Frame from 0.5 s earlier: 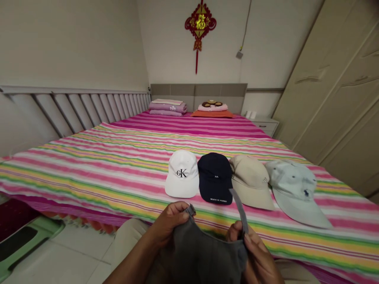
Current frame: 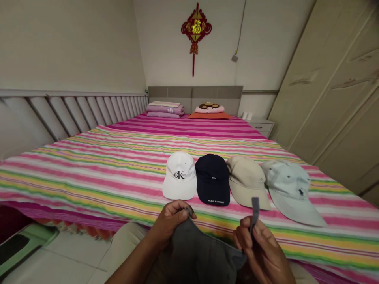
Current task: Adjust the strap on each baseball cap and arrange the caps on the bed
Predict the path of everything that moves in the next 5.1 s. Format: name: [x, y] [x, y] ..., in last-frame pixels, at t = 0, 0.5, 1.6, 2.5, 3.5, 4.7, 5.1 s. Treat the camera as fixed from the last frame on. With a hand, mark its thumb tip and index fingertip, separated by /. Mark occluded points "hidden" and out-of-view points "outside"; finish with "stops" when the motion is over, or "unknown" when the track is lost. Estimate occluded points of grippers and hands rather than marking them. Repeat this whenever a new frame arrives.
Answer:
gray Always baseball cap: [201, 256] [207, 263] [201, 250] [202, 261] [203, 269] [203, 268] [205, 273]
left hand: [190, 212]/[191, 215] [214, 243]/[211, 238] [198, 221]/[202, 215] [200, 223]/[205, 219] [207, 235]/[211, 230] [206, 233]/[206, 238] [210, 242]/[213, 241]
right hand: [251, 225]/[243, 223] [213, 238]/[212, 241] [214, 216]/[211, 230] [208, 225]/[210, 239] [212, 226]/[211, 225] [207, 232]/[201, 227] [206, 231]/[207, 241]

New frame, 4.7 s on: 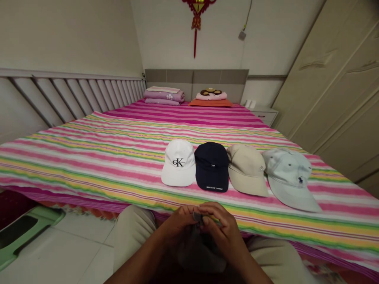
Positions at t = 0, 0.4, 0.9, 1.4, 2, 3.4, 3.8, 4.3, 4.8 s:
gray Always baseball cap: [200, 248] [201, 253] [201, 254] [200, 255] [201, 255] [203, 256] [201, 257] [192, 252] [202, 253]
left hand: [203, 218]/[203, 222] [207, 225]/[210, 225] [206, 224]/[202, 227] [211, 226]/[206, 228] [207, 227]/[207, 228] [202, 227]/[204, 226] [203, 227]/[203, 228] [203, 219]/[203, 221] [196, 214]/[201, 213]
right hand: [204, 216]/[198, 212] [203, 216]/[204, 225] [206, 210]/[204, 217] [209, 211]/[208, 218] [206, 221]/[204, 225] [206, 221]/[213, 219] [204, 222]/[205, 217] [201, 229]/[196, 233] [208, 217]/[210, 226]

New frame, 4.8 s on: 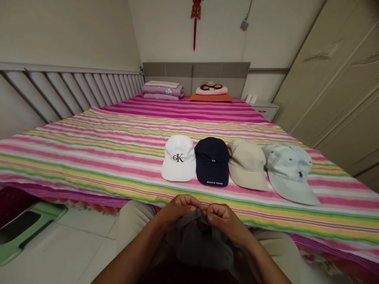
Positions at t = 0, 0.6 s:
left hand: [196, 208]/[201, 207] [195, 211]/[194, 218]

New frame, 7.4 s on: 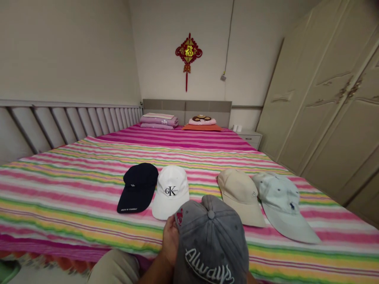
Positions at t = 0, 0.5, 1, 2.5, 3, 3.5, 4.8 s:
gray Always baseball cap: [211, 243] [211, 240] [201, 237] [204, 197] [205, 195] stops
left hand: [180, 214]/[192, 223] [183, 224]/[189, 222] [178, 214]/[185, 210] [192, 165]/[196, 169] [197, 160]/[199, 164] [161, 212]/[160, 223] [138, 210]/[138, 212]

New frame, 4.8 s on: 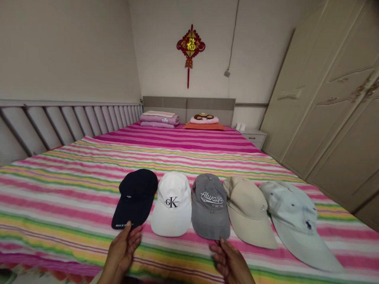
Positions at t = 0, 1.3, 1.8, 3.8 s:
left hand: [134, 225]/[133, 227] [138, 230]/[135, 232] [139, 229]/[138, 233] [175, 264]/[167, 278]
right hand: [217, 236]/[220, 243] [254, 235]/[256, 244] [254, 234]/[257, 247] unknown

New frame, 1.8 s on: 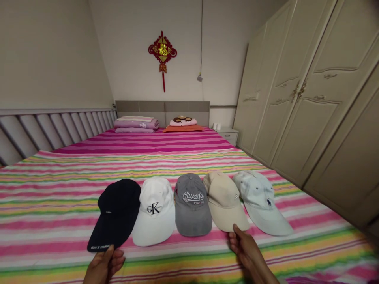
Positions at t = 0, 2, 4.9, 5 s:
navy baseball cap: [115, 213] [111, 217] [173, 281] outside
left hand: [118, 246]/[117, 251] [157, 270]/outside unknown

